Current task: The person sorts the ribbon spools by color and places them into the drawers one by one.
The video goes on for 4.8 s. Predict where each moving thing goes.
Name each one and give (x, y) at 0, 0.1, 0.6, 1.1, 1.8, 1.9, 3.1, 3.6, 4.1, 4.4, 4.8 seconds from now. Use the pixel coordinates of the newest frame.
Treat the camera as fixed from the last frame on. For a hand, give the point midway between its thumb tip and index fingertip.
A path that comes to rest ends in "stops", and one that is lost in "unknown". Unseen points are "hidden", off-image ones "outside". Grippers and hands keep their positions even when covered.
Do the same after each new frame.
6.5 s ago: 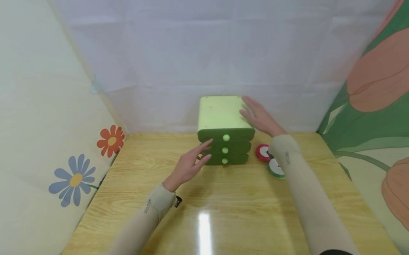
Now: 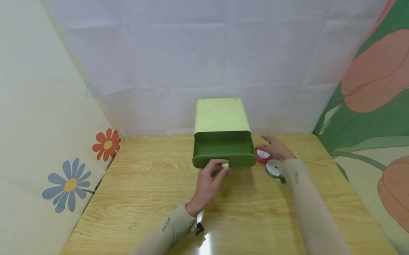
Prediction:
pink ribbon spool: (263, 154) (263, 154) (263, 153) (262, 146) (258, 126) (256, 126) (227, 142) (215, 150) stops
right hand: (252, 141) (252, 146) (252, 153) (252, 143) (252, 122) (249, 122) (220, 141) (221, 143) (223, 140) (229, 123) (230, 109)

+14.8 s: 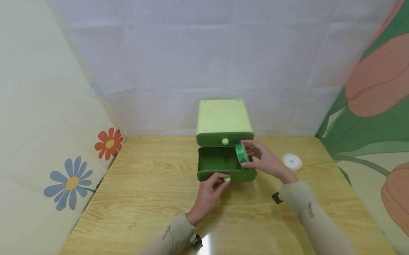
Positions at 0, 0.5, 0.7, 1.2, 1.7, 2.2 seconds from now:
green ribbon spool: (242, 154) (233, 163) stops
right hand: (234, 153) (234, 155) (235, 154) (239, 140) (240, 111) (232, 117)

